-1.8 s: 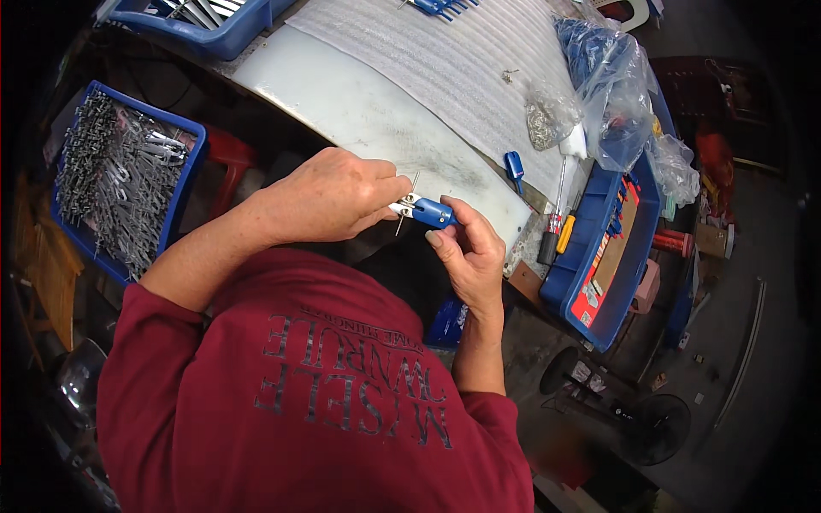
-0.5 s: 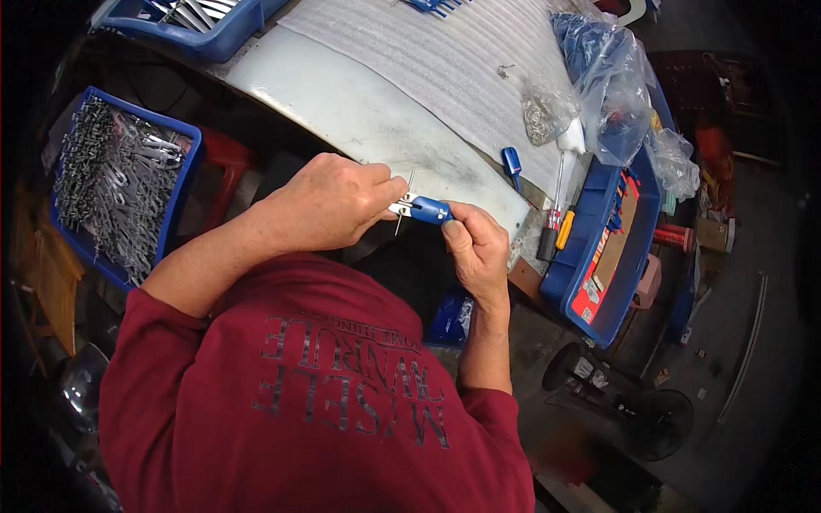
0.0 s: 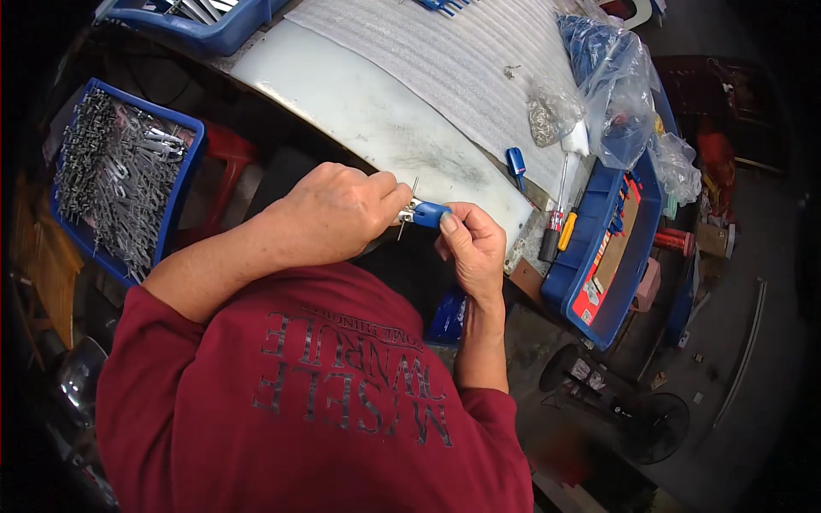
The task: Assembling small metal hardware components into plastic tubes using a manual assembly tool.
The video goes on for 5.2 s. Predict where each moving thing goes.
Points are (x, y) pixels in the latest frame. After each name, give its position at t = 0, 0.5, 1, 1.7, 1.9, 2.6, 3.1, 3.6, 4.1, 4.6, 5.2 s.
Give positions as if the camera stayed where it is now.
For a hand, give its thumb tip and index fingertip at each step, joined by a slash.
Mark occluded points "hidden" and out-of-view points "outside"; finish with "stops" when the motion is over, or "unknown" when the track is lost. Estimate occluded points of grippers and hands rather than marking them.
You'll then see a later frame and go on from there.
metal drawing compass with blue cap: (410, 210) (411, 211) (409, 203) (410, 194) (415, 189) (403, 76) (401, 5) stops
left hand: (385, 222)/(396, 198) (386, 213)/(387, 200) (388, 202)/(388, 190) (388, 204)/(398, 181) (394, 197)/(394, 178) (380, 89)/(390, 65) (382, 6)/outside outside outside outside (282, 117)/(272, 105)
right hand: (443, 214)/(436, 213) (437, 215)/(435, 214) (459, 200)/(439, 204) (467, 194)/(451, 190) (465, 192)/(453, 189) (469, 187)/(467, 180) (467, 190)/(465, 183) (467, 192)/(466, 185) (468, 191)/(468, 184) (470, 191)/(469, 183) (487, 189)/(487, 179)

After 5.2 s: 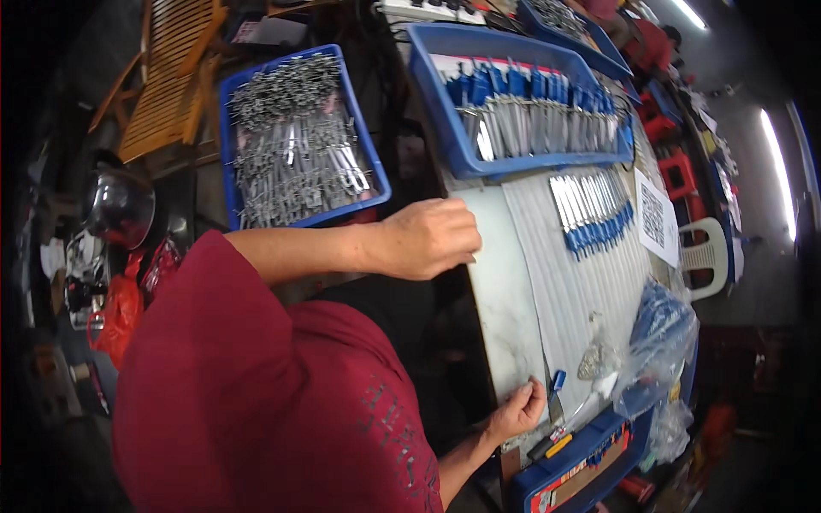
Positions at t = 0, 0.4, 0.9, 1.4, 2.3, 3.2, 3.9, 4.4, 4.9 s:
bare metal drawing compass body: hidden hidden hidden hidden hidden (435, 308) (474, 353) stops
left hand: (464, 258)/(468, 248) (314, 130)/(312, 124) (312, 130)/(308, 129) (312, 138)/(310, 137) (308, 125)/(304, 125) (435, 275)/(433, 281) (475, 343)/(486, 341) (487, 343)/(492, 344) (485, 344)/(490, 347)
right hand: (528, 387)/(532, 380) (533, 386)/(535, 378) (534, 386)/(536, 378) (534, 385)/(537, 378) (533, 387)/(535, 380) (434, 334)/(451, 323) (481, 368)/(453, 362) (476, 359)/(461, 349) (473, 355)/(459, 347)

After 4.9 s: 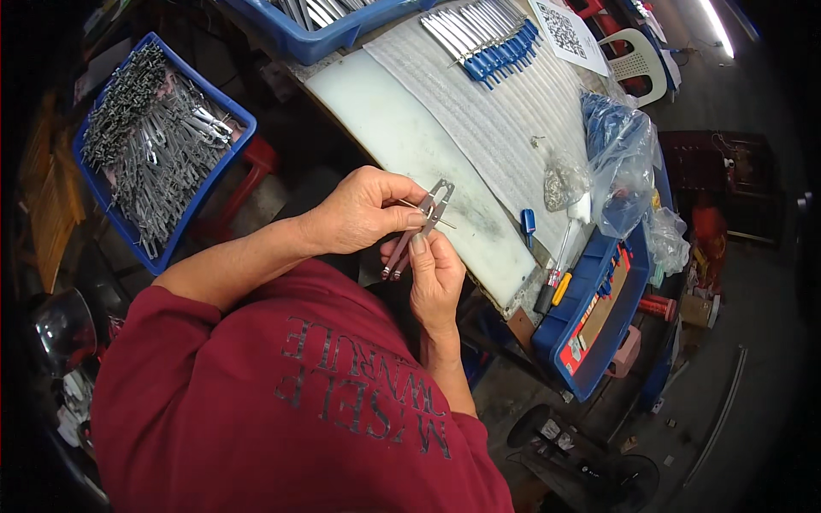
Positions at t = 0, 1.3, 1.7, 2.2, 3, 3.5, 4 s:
bare metal drawing compass body: (419, 228) (417, 242) stops
right hand: (418, 237)/(400, 234) (435, 236)/(429, 229) (434, 236)/(428, 232) (434, 237)/(429, 233) (436, 237)/(428, 231) (434, 240)/(425, 238) (441, 239)/(429, 235)

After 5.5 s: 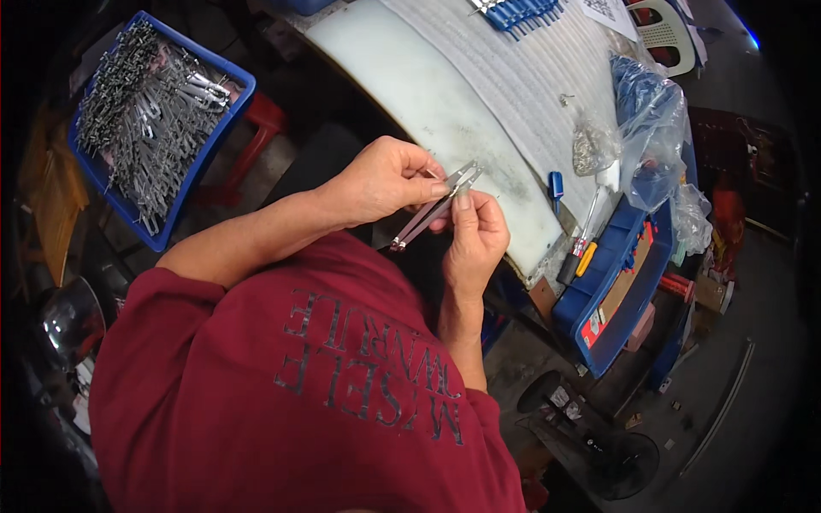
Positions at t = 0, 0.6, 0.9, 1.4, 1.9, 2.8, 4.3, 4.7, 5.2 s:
bare metal drawing compass body: (439, 203) (442, 201) (444, 199) (438, 200) (427, 211) (448, 192) (466, 192) (493, 191) (475, 215)
left hand: (441, 193)/(447, 194) (445, 199)/(444, 202) (447, 199)/(446, 199) (442, 201)/(444, 199) (431, 213)/(430, 211) (437, 199)/(447, 179) (453, 198)/(470, 179) (475, 191)/(492, 174) (460, 211)/(466, 199)
right hand: (465, 193)/(451, 195) (471, 192)/(457, 191) (473, 190)/(460, 190) (468, 193)/(456, 195) (485, 189)/(474, 194) (497, 194)/(485, 204) (502, 201)/(490, 211) (528, 204)/(523, 196) (488, 211)/(484, 216)

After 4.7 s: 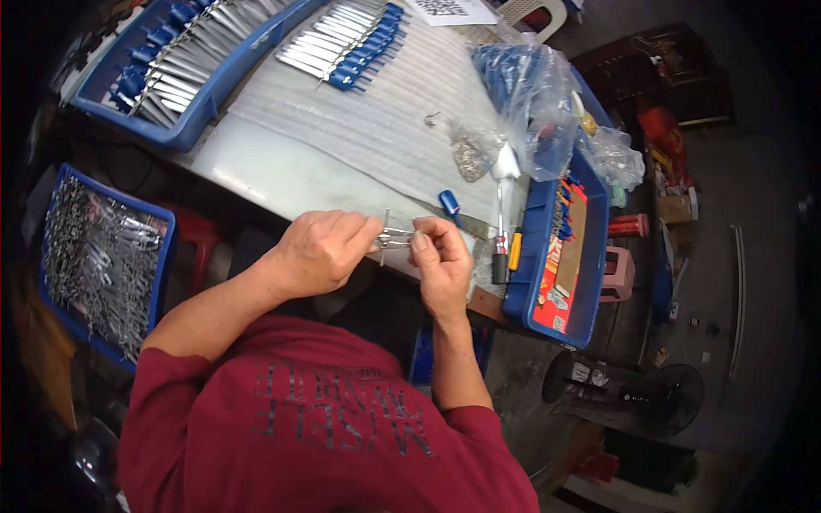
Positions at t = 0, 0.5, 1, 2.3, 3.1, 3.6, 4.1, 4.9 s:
bare metal drawing compass body: (381, 239) (377, 265) (375, 278) (369, 273) (371, 256) (371, 222) (369, 211) (365, 216)
left hand: (366, 246)/(371, 227) (363, 267)/(361, 256) (353, 276)/(354, 267) (352, 278)/(348, 267) (357, 268)/(356, 252) (360, 234)/(359, 222) (356, 222)/(354, 210) (351, 227)/(354, 211)
right hand: (416, 236)/(411, 229) (387, 256)/(387, 262) (384, 269)/(389, 274) (381, 267)/(377, 272) (374, 264)/(374, 258) (435, 224)/(437, 215) (543, 146)/(537, 146) (503, 127)/(509, 133)

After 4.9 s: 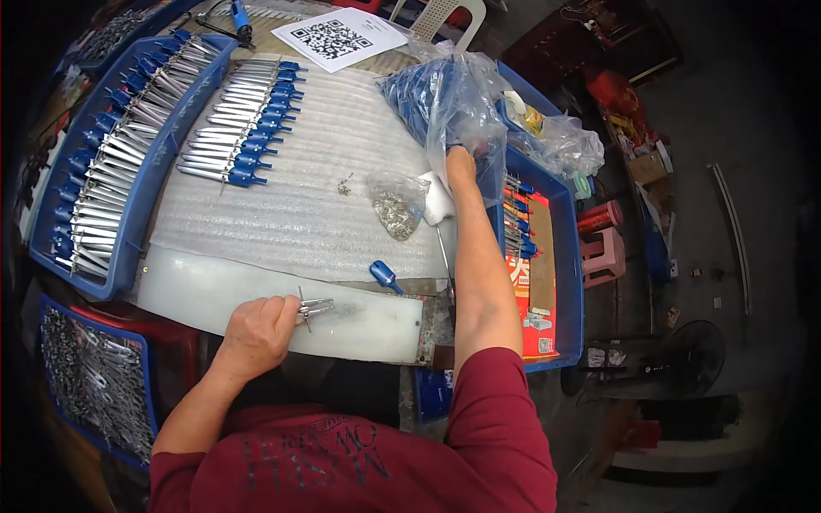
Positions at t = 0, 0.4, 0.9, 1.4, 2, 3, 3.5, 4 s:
bare metal drawing compass body: (303, 309) (305, 310) (306, 306) (303, 315) (308, 341) (313, 354) (315, 359) (317, 367)
blue plastic compass cap: hidden hidden (460, 157) (451, 195) (376, 315) (370, 347) (365, 355) (354, 361)
left hand: (294, 322)/(290, 309) (294, 322)/(290, 309) (297, 318)/(292, 306) (295, 326)/(289, 316) (299, 352)/(294, 340) (303, 364)/(298, 350) (304, 369)/(302, 353) (308, 375)/(304, 359)
right hand: (441, 155)/(450, 159) (445, 160)/(449, 161) (453, 166)/(467, 165) (442, 207)/(461, 197) (372, 330)/(383, 305) (380, 348)/(376, 344) (378, 344)/(375, 358) (367, 349)/(368, 364)

